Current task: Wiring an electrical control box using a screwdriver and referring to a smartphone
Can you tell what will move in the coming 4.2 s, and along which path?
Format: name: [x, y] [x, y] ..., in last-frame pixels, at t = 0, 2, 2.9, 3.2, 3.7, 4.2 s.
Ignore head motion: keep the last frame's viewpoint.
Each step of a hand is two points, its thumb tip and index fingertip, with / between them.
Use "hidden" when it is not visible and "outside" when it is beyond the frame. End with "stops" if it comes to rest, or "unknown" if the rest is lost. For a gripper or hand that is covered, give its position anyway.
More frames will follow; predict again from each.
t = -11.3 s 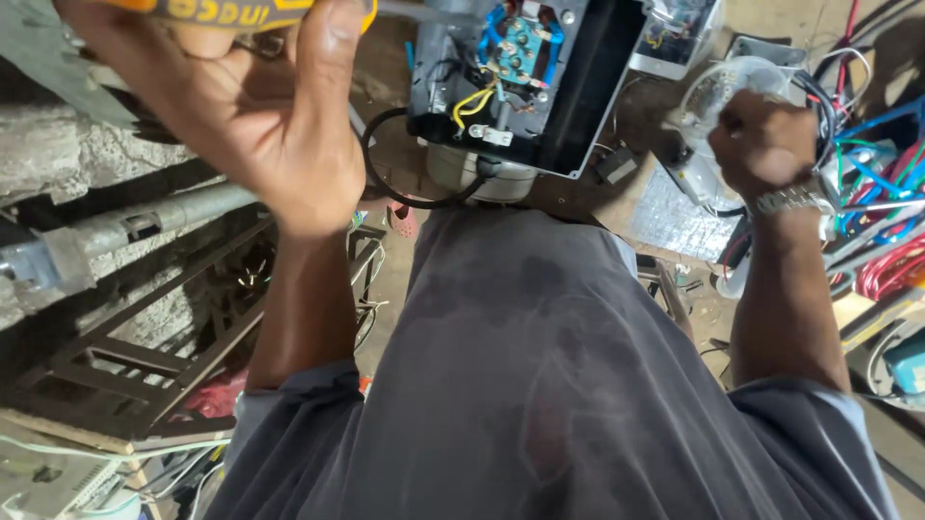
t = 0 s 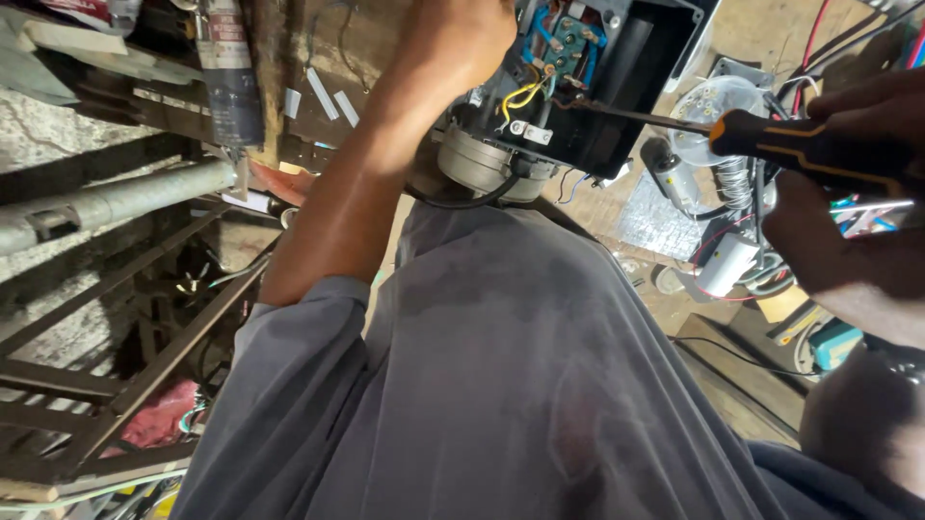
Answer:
black and orange screwdriver: [759, 136] hidden [700, 168] [698, 150] [704, 149] [707, 144]
left hand: [490, 5]/[491, 11] [486, 20]/[491, 5] [488, 16]/outside [480, 26]/[492, 4] [480, 17]/[490, 0] [474, 29]/[482, 36]

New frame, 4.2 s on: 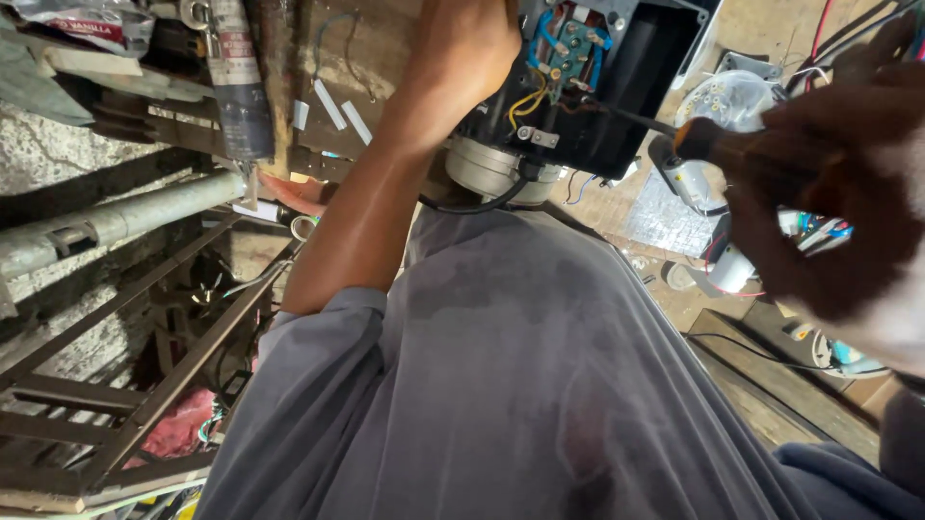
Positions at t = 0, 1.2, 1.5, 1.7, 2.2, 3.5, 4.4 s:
black and orange screwdriver: [718, 144] [855, 213] [876, 224] [870, 218] [836, 156] [907, 252] [716, 117]

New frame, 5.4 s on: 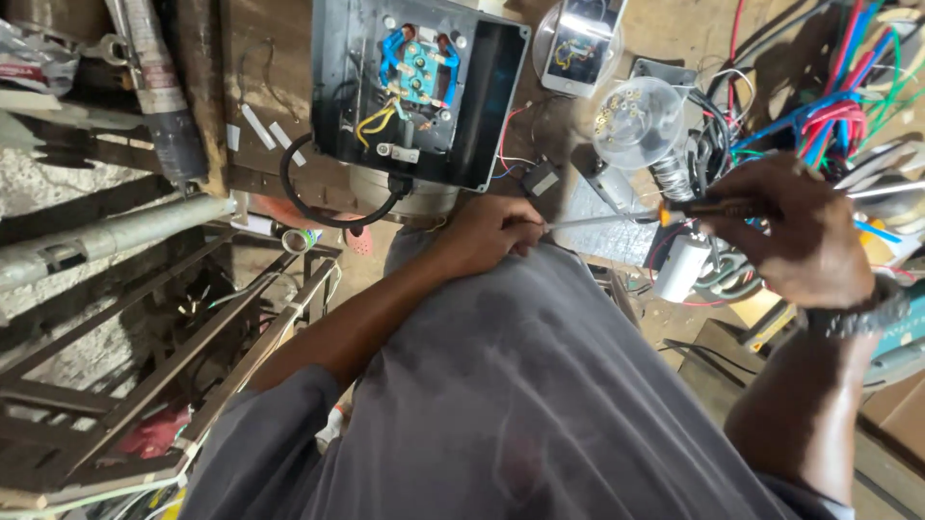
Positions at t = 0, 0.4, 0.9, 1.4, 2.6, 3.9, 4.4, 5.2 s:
black and orange screwdriver: [694, 211] [716, 266] [775, 316] [782, 300] [774, 266] [441, 62] [367, 72] [340, 111]
left hand: [538, 230]/[540, 240] [545, 248]/[550, 245] [556, 318]/[566, 306] [568, 285]/[574, 271] [518, 264]/[537, 244] [347, 102]/[380, 79] [353, 103]/[387, 87] [360, 102]/[386, 91]
right hand: [704, 222]/[714, 193] [741, 286]/[757, 251] [850, 352]/outside [822, 332]/outside [819, 266]/[791, 235] [420, 68]/[452, 8] [374, 81]/outside [327, 136]/[349, 47]

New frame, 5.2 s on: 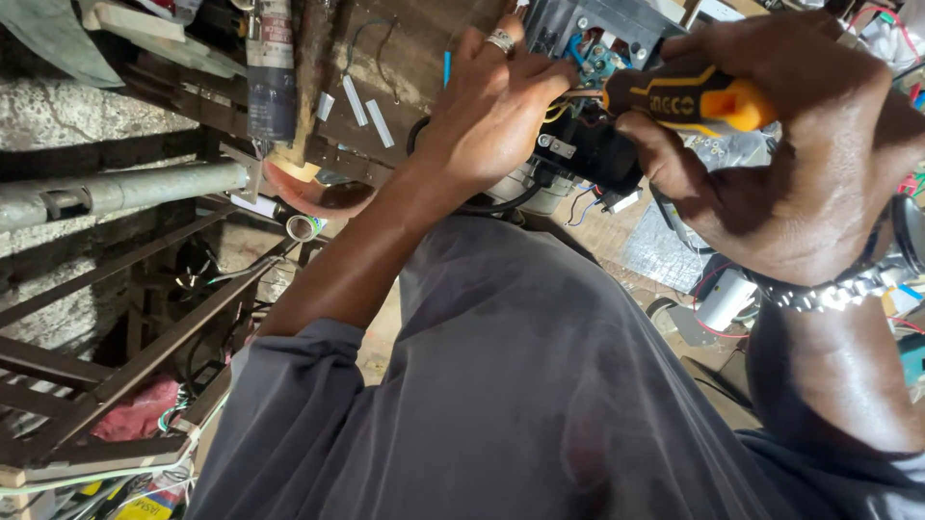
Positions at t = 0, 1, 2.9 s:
black and orange screwdriver: [662, 97] [654, 77] hidden
left hand: [534, 85]/[567, 81] [600, 90]/[598, 77] [605, 88]/[599, 97]
right hand: [631, 118]/[711, 40] [637, 132]/[609, 120] unknown

